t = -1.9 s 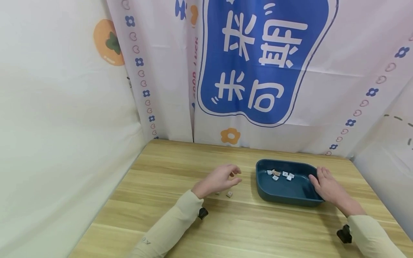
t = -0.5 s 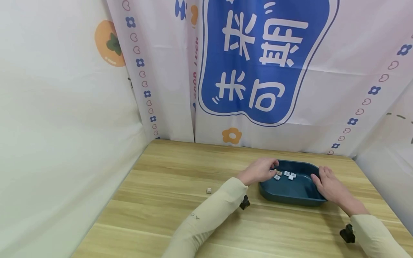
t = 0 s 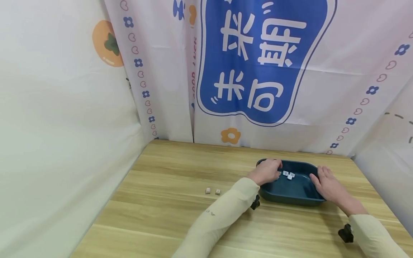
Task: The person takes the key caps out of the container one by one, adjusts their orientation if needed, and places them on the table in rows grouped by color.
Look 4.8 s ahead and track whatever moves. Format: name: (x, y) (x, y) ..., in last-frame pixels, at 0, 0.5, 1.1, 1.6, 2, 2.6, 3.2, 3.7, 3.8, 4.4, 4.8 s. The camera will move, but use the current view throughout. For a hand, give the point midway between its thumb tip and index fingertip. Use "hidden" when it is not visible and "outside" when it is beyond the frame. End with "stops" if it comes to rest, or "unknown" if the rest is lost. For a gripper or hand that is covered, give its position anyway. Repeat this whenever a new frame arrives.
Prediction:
left hand: (275, 170) (277, 171) (277, 173) (275, 174) (276, 175) (275, 174) (280, 173) (281, 172) (279, 172) (285, 190) (284, 191)

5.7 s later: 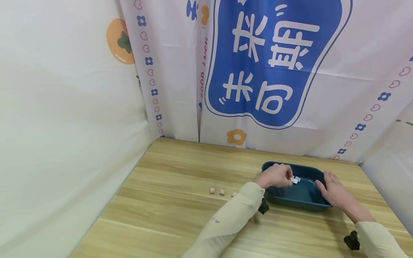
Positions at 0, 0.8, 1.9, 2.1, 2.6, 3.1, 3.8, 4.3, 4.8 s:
beige key cap: hidden (272, 169) (243, 169) (236, 171) (224, 176) (210, 181) (202, 187) stops
left hand: (285, 181) (265, 170) (237, 171) (231, 172) (219, 177) (205, 181) (198, 187) (195, 188) (200, 180)

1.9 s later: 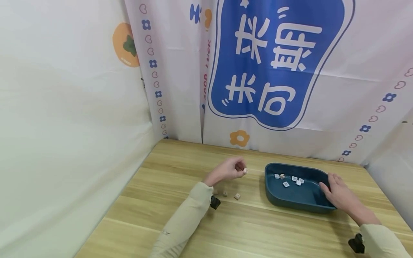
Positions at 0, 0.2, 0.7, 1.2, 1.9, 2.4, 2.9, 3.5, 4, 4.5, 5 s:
beige key cap: (245, 170) (239, 172) (227, 177) (213, 182) (205, 188) stops
left hand: (240, 172) (234, 173) (222, 178) (208, 182) (201, 188) (198, 189) (203, 181) (217, 169) (235, 169) (260, 170) (277, 173)

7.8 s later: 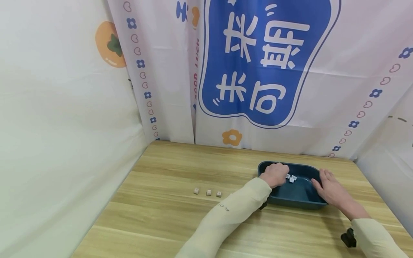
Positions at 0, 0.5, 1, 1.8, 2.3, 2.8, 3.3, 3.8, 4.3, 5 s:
beige key cap: hidden hidden hidden hidden (241, 162) (223, 164) (208, 172) (191, 180) (183, 185) hidden
left hand: (278, 177) (275, 173) (271, 169) (253, 165) (236, 163) (217, 166) (204, 173) (188, 181) (183, 187) (181, 188)

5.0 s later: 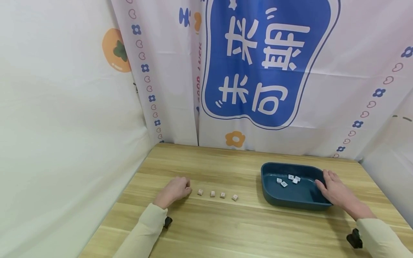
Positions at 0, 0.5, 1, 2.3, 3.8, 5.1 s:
left hand: (185, 189) (187, 185) (196, 180) (258, 176) (278, 176) (278, 181)

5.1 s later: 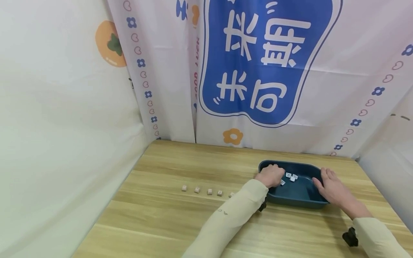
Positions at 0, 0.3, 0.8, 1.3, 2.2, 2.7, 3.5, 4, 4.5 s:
white key cap: hidden hidden hidden hidden (282, 171) (274, 172) (261, 174) (253, 179) (246, 187)
left hand: (275, 179) (274, 180) (274, 180) (276, 177) (278, 170) (270, 173) (257, 175) (248, 181) (240, 189)

